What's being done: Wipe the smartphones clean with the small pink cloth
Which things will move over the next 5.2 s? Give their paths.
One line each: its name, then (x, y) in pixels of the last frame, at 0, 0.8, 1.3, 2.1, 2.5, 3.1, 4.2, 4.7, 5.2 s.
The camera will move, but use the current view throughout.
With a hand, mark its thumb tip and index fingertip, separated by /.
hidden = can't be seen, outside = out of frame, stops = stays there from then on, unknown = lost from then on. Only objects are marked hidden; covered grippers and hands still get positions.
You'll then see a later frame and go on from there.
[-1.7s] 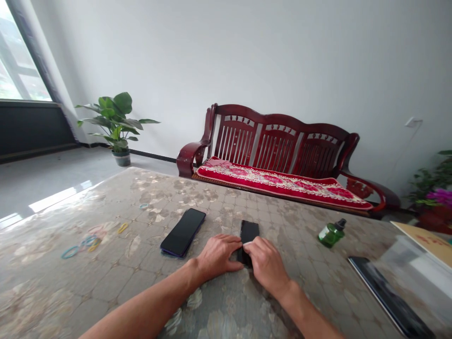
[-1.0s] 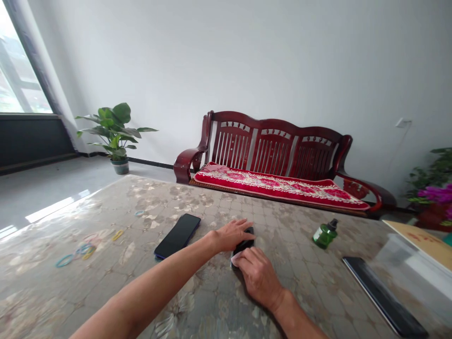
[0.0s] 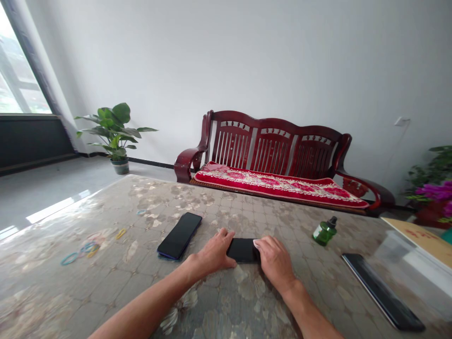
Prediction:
small pink cloth: (256, 243) (247, 240) (243, 240) (239, 246) (253, 245) (238, 244) (235, 251) (258, 244) (260, 241)
right hand: (260, 244)/(255, 245) (251, 243)/(246, 245) (248, 242)/(244, 246) (245, 246)/(238, 246) (257, 247)/(251, 248) (242, 244)/(238, 249) (239, 251)/(233, 257) (261, 244)/(257, 249) (263, 240)/(259, 245)

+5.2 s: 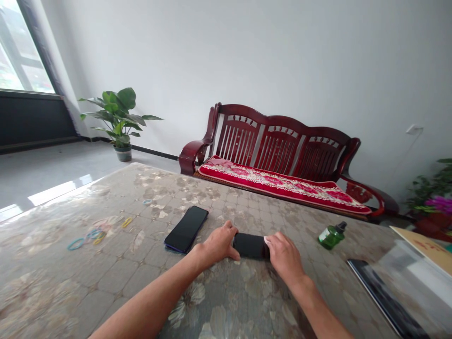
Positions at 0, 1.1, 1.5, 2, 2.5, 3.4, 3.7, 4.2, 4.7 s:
small pink cloth: (266, 240) (271, 249) (239, 248) (253, 249) (262, 241) (255, 239) (264, 241) (267, 244) (269, 242)
right hand: (269, 239)/(265, 244) (274, 249)/(270, 254) (244, 252)/(240, 258) (257, 252)/(252, 256) (265, 240)/(261, 245) (259, 240)/(255, 244) (268, 242)/(264, 247) (269, 246)/(264, 250) (272, 243)/(267, 244)

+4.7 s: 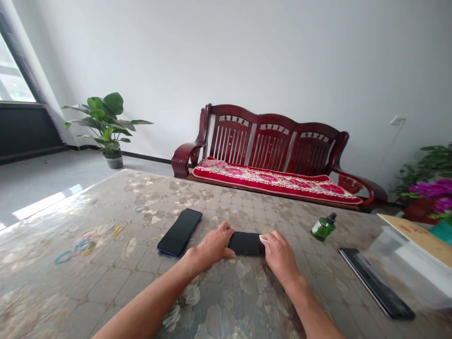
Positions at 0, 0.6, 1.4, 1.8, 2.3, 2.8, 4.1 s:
smartphone with teal back: (248, 244) (252, 241) (245, 237) (246, 236) (248, 236) (249, 233) (248, 248)
small pink cloth: (263, 238) (270, 231) (251, 227) (259, 224) (266, 223) (271, 230) (251, 223)
left hand: (232, 257)/(233, 239) (235, 249)/(241, 238) (234, 237)/(229, 242) (233, 235)/(229, 239) (233, 234)/(230, 239) (233, 231)/(233, 234) (239, 271)/(246, 253)
right hand: (266, 239)/(261, 241) (269, 228)/(267, 228) (252, 230)/(246, 227) (262, 228)/(255, 225) (269, 224)/(263, 222) (272, 229)/(266, 226) (252, 221)/(249, 220)

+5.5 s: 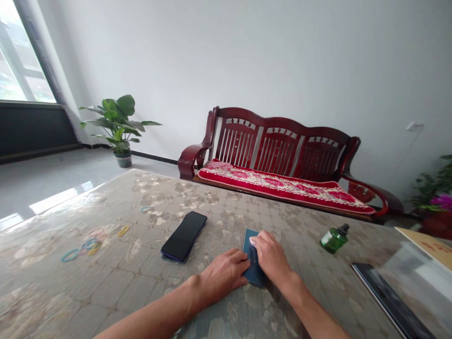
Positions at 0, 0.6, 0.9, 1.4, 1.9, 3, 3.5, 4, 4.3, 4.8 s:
smartphone with teal back: (253, 257) (251, 257) (253, 259) (253, 257) (253, 252) (251, 258) (255, 256) (245, 251) (243, 252) (251, 251)
small pink cloth: (253, 241) (247, 243) (247, 230) (253, 241) (254, 256) (257, 255) (262, 250) (254, 251) (257, 242) (273, 240)
left hand: (250, 282)/(248, 277) (251, 282)/(250, 277) (251, 281)/(249, 277) (252, 282)/(250, 276) (251, 280)/(250, 275) (248, 246)/(265, 245) (236, 258)/(247, 237) (233, 265)/(232, 246) (234, 270)/(233, 247) (233, 266)/(238, 258)
right hand: (258, 242)/(251, 244) (251, 243)/(246, 249) (252, 232)/(245, 234) (256, 241)/(251, 247) (258, 257)/(250, 260) (258, 256)/(251, 257) (265, 251)/(257, 250) (259, 253)/(251, 256) (261, 244)/(254, 246) (277, 243)/(268, 241)

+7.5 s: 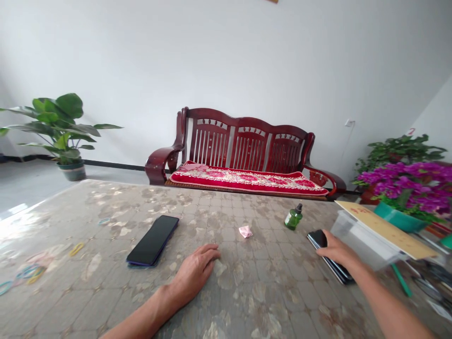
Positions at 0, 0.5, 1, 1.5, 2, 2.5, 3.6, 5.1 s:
dark blue smartphone: (153, 239) (153, 239) (153, 239) (153, 239) (160, 235) (159, 235) (200, 240) (223, 251)
left hand: (210, 262)/(221, 259) (211, 262)/(221, 260) (210, 264)/(221, 260) (196, 246)/(206, 234) (172, 237)/(167, 218) (166, 236)/(161, 224) (204, 244)/(201, 229) (213, 277)/(221, 254)
right hand: (319, 249)/(318, 232) (319, 249)/(319, 234) (314, 242)/(322, 233) (248, 227)/(251, 223) (240, 230)/(243, 232) (242, 230)/(240, 230) stops

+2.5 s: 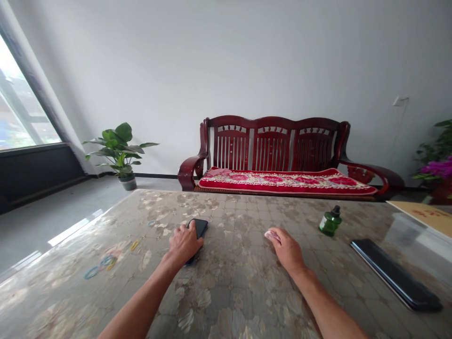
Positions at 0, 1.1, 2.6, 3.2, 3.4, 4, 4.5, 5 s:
dark blue smartphone: (193, 236) (229, 242) (251, 254) stops
small pink cloth: (270, 234) (274, 231) (271, 231) (256, 239) (256, 240) (256, 244) (249, 238) (246, 234)
left hand: (198, 237)/(193, 226) (233, 246)/(229, 231) (244, 280)/(250, 257) (250, 284)/(255, 259) (251, 282)/(256, 261) (250, 281)/(255, 263) (249, 279)/(253, 266) (248, 278)/(253, 264)
right hand: (269, 234)/(268, 233) (273, 231)/(272, 230) (271, 231)/(270, 230) (260, 241)/(253, 240) (259, 244)/(252, 244) (259, 245)/(254, 248) (254, 239)/(249, 244) (251, 235)/(246, 240)

